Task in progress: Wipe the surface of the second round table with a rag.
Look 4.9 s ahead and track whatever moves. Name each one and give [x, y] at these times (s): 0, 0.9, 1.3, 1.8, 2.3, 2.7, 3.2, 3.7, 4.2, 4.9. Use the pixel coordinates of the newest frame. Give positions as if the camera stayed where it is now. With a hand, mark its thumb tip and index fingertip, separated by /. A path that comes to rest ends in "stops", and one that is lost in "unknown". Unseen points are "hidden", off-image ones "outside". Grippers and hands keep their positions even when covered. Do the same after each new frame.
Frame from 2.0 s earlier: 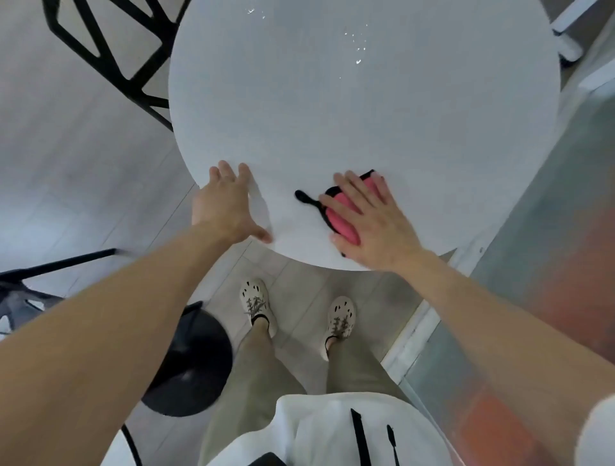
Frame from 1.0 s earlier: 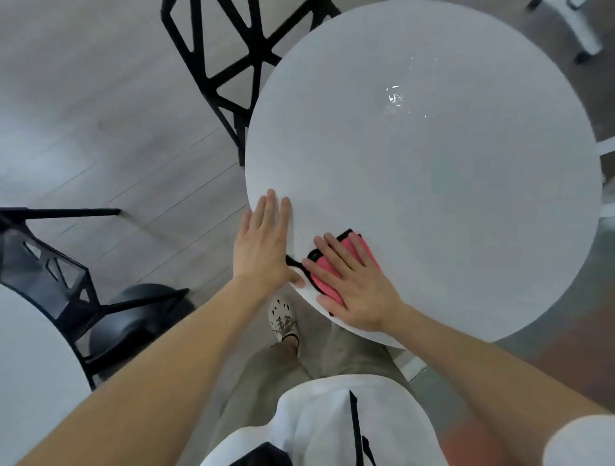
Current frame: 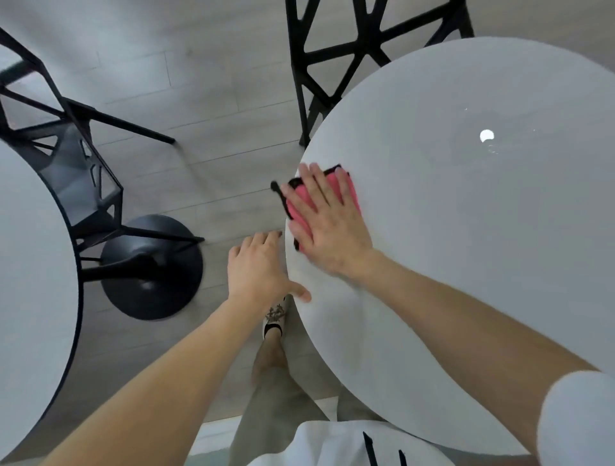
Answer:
pink rag with black trim: [322, 203] [341, 132] [322, 209] [380, 133] [408, 82] [372, 104] [396, 87] [494, 79] [579, 103] [551, 98]
left hand: [317, 298]/[280, 236] [305, 267]/[281, 219] [281, 139]/[293, 161] [310, 115]/[315, 136] [310, 120]/[320, 140] [308, 123]/[317, 140] [310, 119]/[318, 142] [379, 69]/[370, 76] [416, 77]/[395, 68] [414, 78]/[393, 71]
right hand: [293, 216]/[288, 178] [312, 127]/[327, 83] [284, 221]/[283, 179] [352, 141]/[342, 104] [376, 78]/[379, 53] [332, 105]/[326, 77] [352, 75]/[369, 49] [463, 46]/[492, 24] [574, 53]/[612, 50] [541, 57]/[577, 50]

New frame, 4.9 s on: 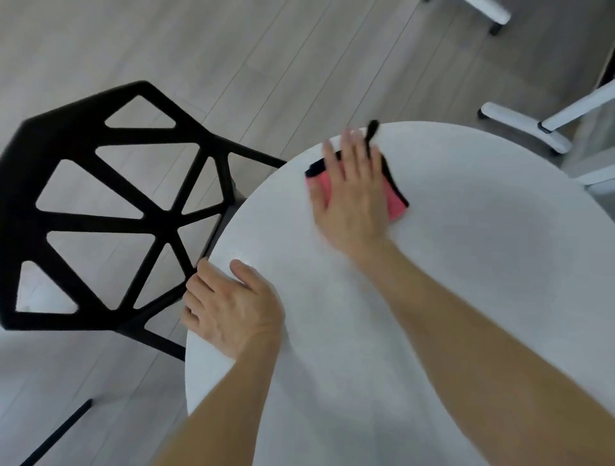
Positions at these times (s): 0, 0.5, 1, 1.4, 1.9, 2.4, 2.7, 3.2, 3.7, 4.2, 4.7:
pink rag with black trim: [357, 188] [445, 186] [467, 242] [263, 321] [243, 354] [351, 358] [316, 407] [396, 322] [587, 294] [480, 215] [355, 154]
left hand: [234, 266]/[209, 267] [230, 264]/[207, 264] [230, 257]/[207, 257] [202, 295]/[217, 296] [185, 354]/[202, 356] [189, 363]/[196, 375] [225, 358]/[207, 333] [348, 351]/[302, 287] [383, 327]/[372, 206] [382, 330]/[350, 208] [379, 323]/[352, 202]
right hand: [316, 171]/[336, 136] [411, 152]/[442, 127] [432, 211]/[457, 179] [212, 340]/[214, 287] [198, 350]/[216, 298] [318, 333]/[350, 293] [272, 421]/[272, 367] [360, 323]/[367, 274] [560, 258]/[589, 232] [452, 198]/[462, 162] [328, 139]/[337, 106]

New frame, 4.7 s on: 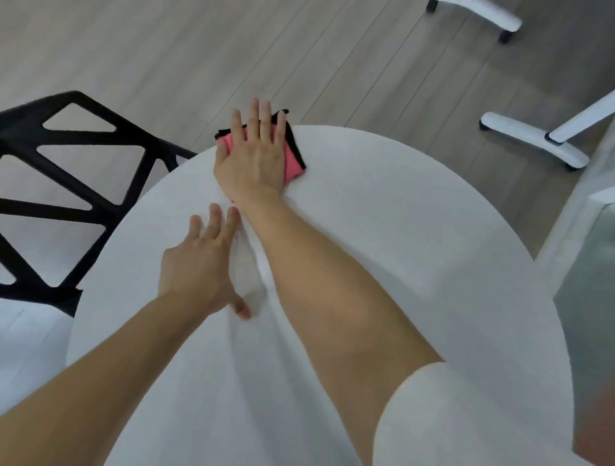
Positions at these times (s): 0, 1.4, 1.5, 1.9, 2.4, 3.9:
pink rag with black trim: [259, 156] [400, 240] [371, 248] [171, 321] [181, 343] [408, 190]
left hand: [254, 319]/[234, 199] [160, 377]/[140, 293] [162, 374]/[141, 293] [55, 398]/[53, 383] [28, 390]/[47, 386] [377, 347]/[370, 229]
right hand: [222, 140]/[239, 110] [367, 211]/[409, 184] [332, 213]/[373, 188] [119, 326]/[129, 284] [137, 334]/[157, 293] [374, 164]/[388, 129]

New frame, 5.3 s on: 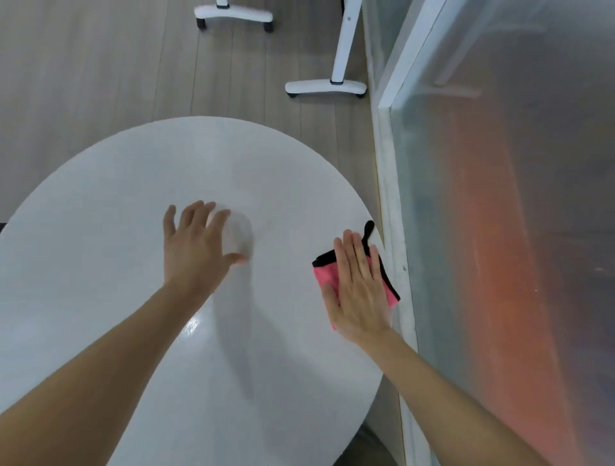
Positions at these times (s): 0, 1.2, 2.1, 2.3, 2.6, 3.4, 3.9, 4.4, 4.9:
pink rag with black trim: [356, 283] [362, 277] [197, 220] [224, 262] [195, 203] [197, 328] [362, 318] [322, 366] [286, 416]
left hand: [245, 259]/[222, 212] [261, 278]/[257, 261] [199, 350]/[188, 329] [199, 348]/[188, 328] [200, 349]/[188, 328] [187, 439]/[161, 414] outside/[161, 425] outside/[163, 431] [142, 458]/[150, 389]
right hand: [329, 276]/[344, 237] [329, 271]/[344, 233] [160, 230]/[156, 194] [194, 283]/[173, 254] [152, 206]/[155, 169] [155, 333]/[161, 289] [332, 307]/[345, 271] [287, 377]/[275, 336] [254, 427]/[241, 387]

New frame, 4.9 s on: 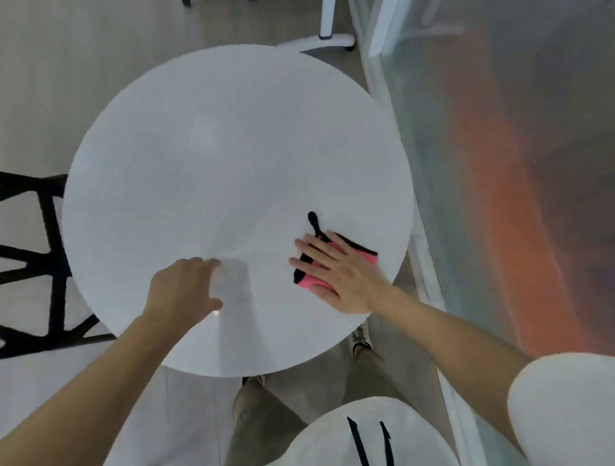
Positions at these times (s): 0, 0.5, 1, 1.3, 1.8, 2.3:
pink rag with black trim: [334, 269] [291, 299] [281, 306] [331, 308] [243, 317] [245, 285]
left hand: [226, 305]/[222, 259] [207, 303]/[235, 232] [202, 303]/[235, 237] [207, 299]/[237, 235] [108, 273]/[108, 248] [105, 271]/[109, 234]
right hand: [309, 280]/[294, 252] [259, 292]/[272, 258] [252, 292]/[272, 262] [315, 280]/[345, 262] [227, 290]/[251, 263] [229, 256]/[260, 238]

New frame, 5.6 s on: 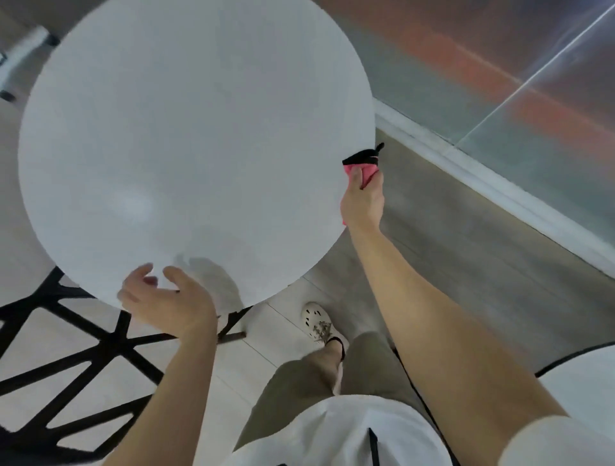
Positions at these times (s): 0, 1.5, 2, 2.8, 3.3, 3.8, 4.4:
pink rag with black trim: [361, 175] [364, 84] [351, 80] [309, 20] [289, 9] outside outside
left hand: [161, 270]/[149, 267] [351, 45]/[339, 56] [334, 27]/[314, 36] outside/[262, 9] outside outside/[193, 8] outside/[143, 32]
right hand: [361, 172]/[360, 176] [358, 87]/[365, 70] [349, 83]/[360, 56] [317, 28]/outside [295, 16]/outside outside outside

